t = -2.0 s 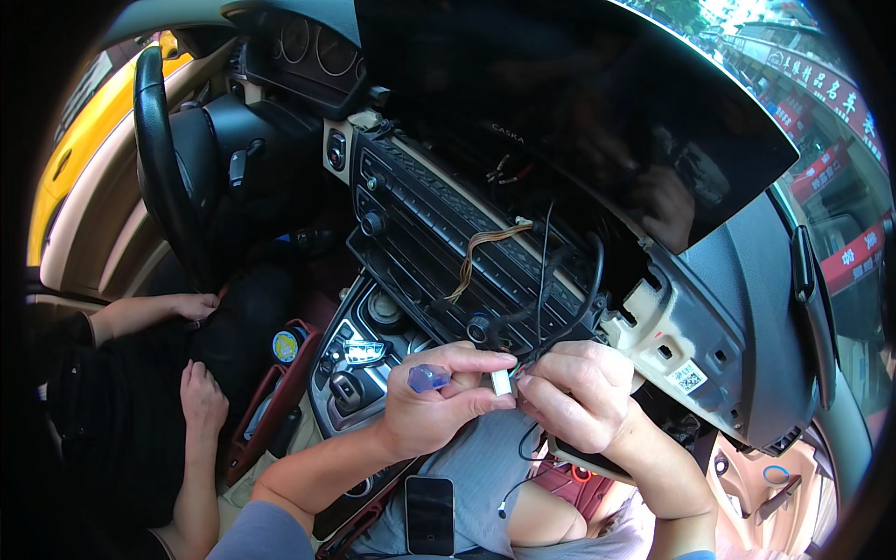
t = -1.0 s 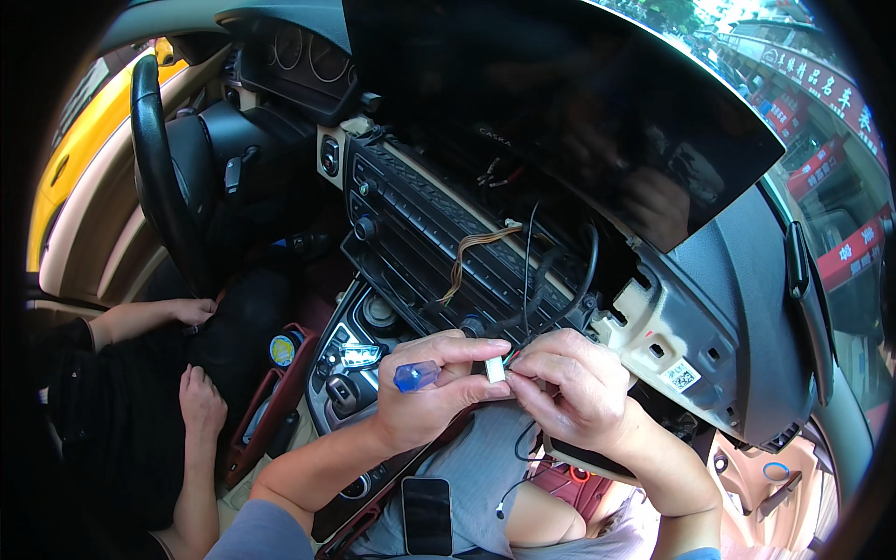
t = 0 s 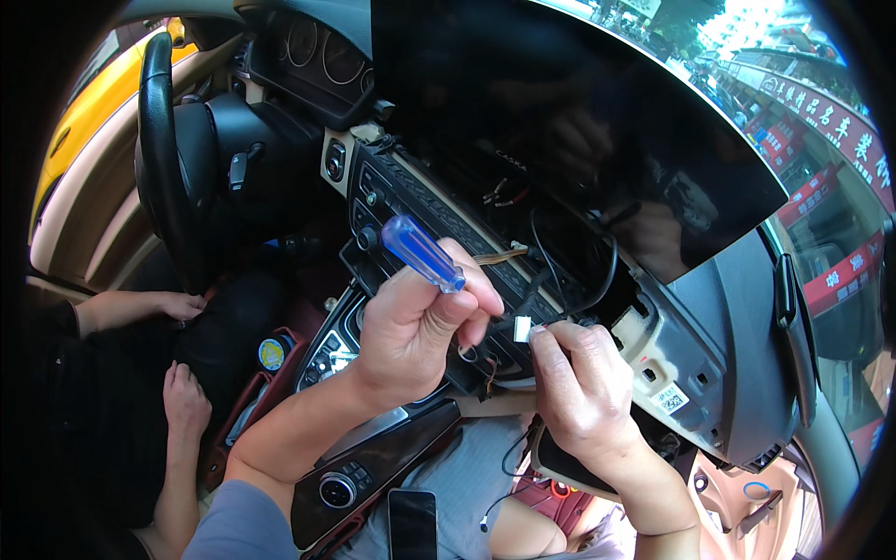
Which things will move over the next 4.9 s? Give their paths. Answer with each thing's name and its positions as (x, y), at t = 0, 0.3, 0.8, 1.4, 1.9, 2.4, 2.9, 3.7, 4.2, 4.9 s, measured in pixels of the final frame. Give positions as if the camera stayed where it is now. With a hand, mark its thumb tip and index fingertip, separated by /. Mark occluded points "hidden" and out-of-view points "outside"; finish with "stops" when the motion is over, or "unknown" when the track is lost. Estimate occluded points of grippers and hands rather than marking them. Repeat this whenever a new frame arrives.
blue-handled screwdriver: (445, 276) (467, 289) (471, 308) (479, 311) (478, 326) (465, 308) (457, 321) (452, 333) (451, 350) (450, 323)
left hand: (470, 300)/(500, 309) (488, 320)/(503, 318) (491, 330)/(504, 329) (498, 328)/(505, 329) (504, 336)/(508, 330) (499, 327)/(506, 314) (495, 328)/(502, 313) (496, 329)/(503, 323) (501, 337)/(503, 331) (496, 327)/(504, 316)
right hand: (542, 364)/(540, 328) (543, 359)/(538, 325) (539, 357)/(536, 326) (540, 357)/(535, 326) (545, 356)/(535, 323) (548, 351)/(537, 326) (552, 346)/(538, 323) (550, 344)/(540, 324) (551, 346)/(540, 330) (545, 341)/(541, 331)

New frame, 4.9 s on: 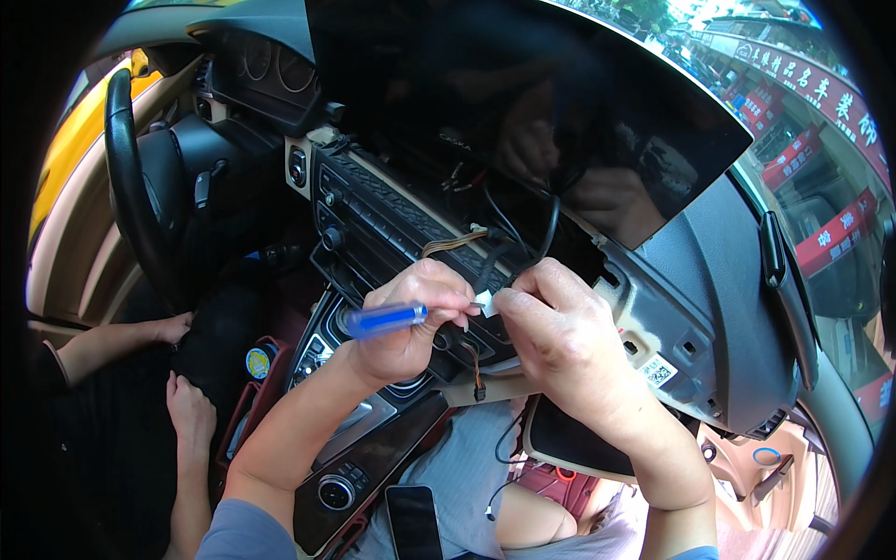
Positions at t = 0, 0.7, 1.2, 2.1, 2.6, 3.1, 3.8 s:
blue-handled screwdriver: (413, 314) (410, 305) (410, 311) (420, 349) (402, 339) stops
left hand: (461, 313)/(467, 301) (460, 314)/(460, 301) (457, 320)/(459, 304) (471, 327)/(464, 316) (457, 327)/(454, 309) stops

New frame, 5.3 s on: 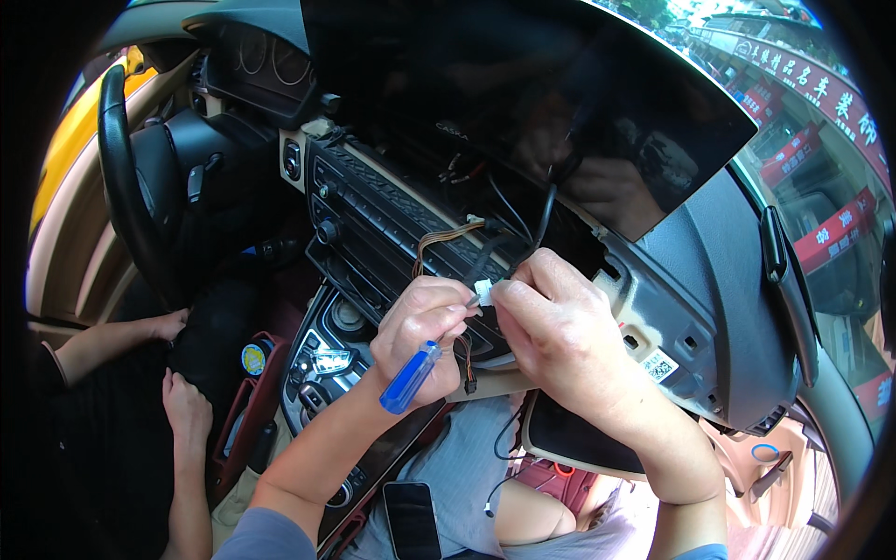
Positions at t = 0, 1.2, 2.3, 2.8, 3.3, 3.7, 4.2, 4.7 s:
blue-handled screwdriver: (427, 354) (395, 311) (397, 316) (405, 337) (407, 336) (413, 344) (415, 348) (449, 364)
left hand: (461, 314)/(461, 309) (451, 311)/(445, 297) (451, 313)/(447, 301) (457, 318)/(451, 304) (459, 312)/(453, 301) (465, 313)/(457, 305) (464, 316)/(460, 308) (466, 318)/(468, 314)

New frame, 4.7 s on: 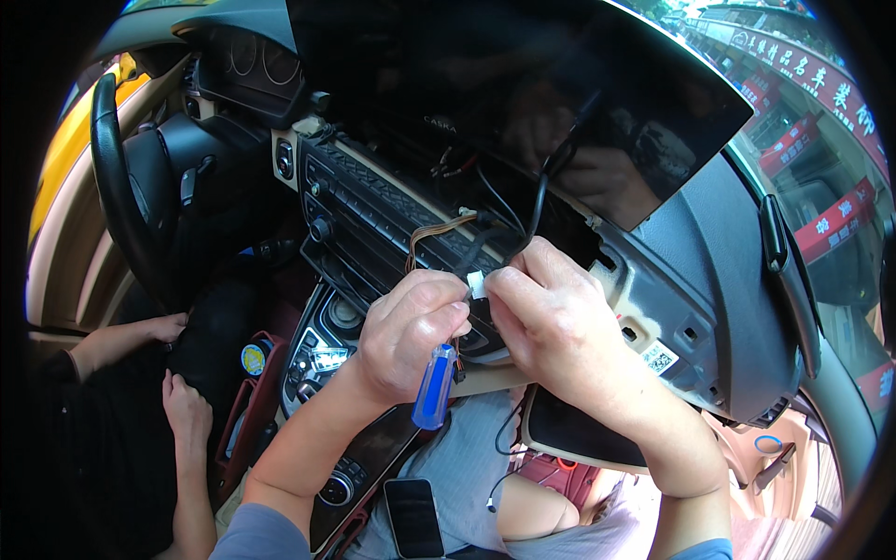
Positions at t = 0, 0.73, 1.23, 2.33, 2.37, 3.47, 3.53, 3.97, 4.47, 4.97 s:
blue-handled screwdriver: (444, 360) (388, 329) (393, 330) (403, 348) (405, 350) (390, 347) (392, 345) (394, 332) (399, 323) (414, 345)
left hand: (461, 313)/(462, 308) (443, 306)/(439, 292) (449, 314)/(443, 294) (450, 310)/(450, 296) (450, 309)/(451, 296) (450, 317)/(446, 299) (449, 316)/(445, 297) (452, 309)/(447, 295) (444, 301)/(445, 291) (451, 300)/(454, 288)

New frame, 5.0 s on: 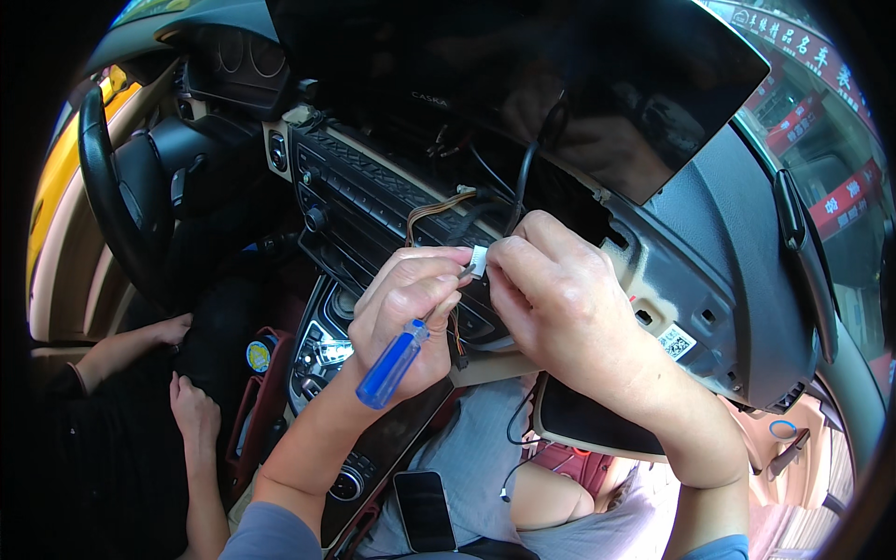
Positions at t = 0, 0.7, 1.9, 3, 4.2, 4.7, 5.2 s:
blue-handled screwdriver: (413, 336) (397, 333) (374, 297) (388, 304) (375, 275) (378, 305) (362, 291)
left hand: (451, 286)/(454, 273) (451, 294)/(447, 275) (427, 276)/(443, 265) (445, 283)/(448, 272) (445, 260)/(438, 255) (446, 268)/(437, 265) (433, 269)/(426, 260)

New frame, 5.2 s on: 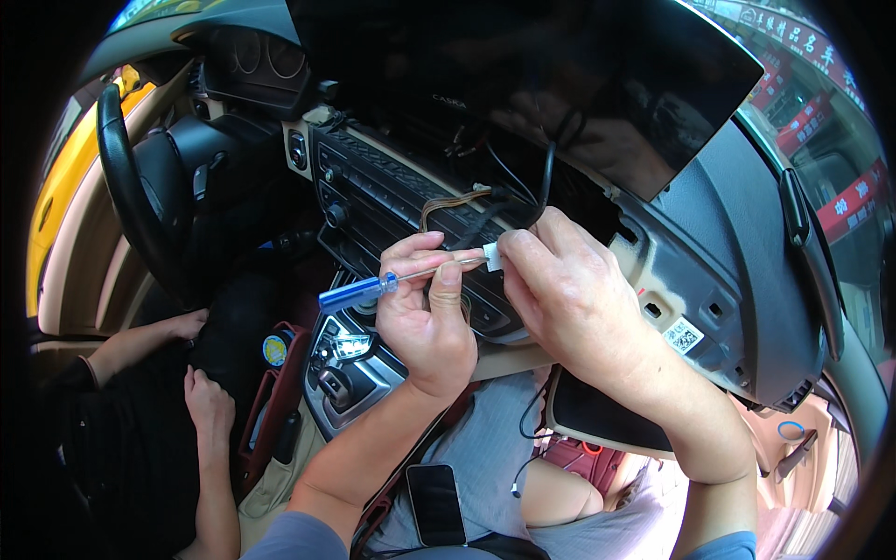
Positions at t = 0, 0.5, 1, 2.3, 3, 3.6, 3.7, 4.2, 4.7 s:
blue-handled screwdriver: (384, 284) (383, 290) (400, 313) (383, 270) (385, 285) (402, 315) (404, 318) (382, 278) (383, 276)

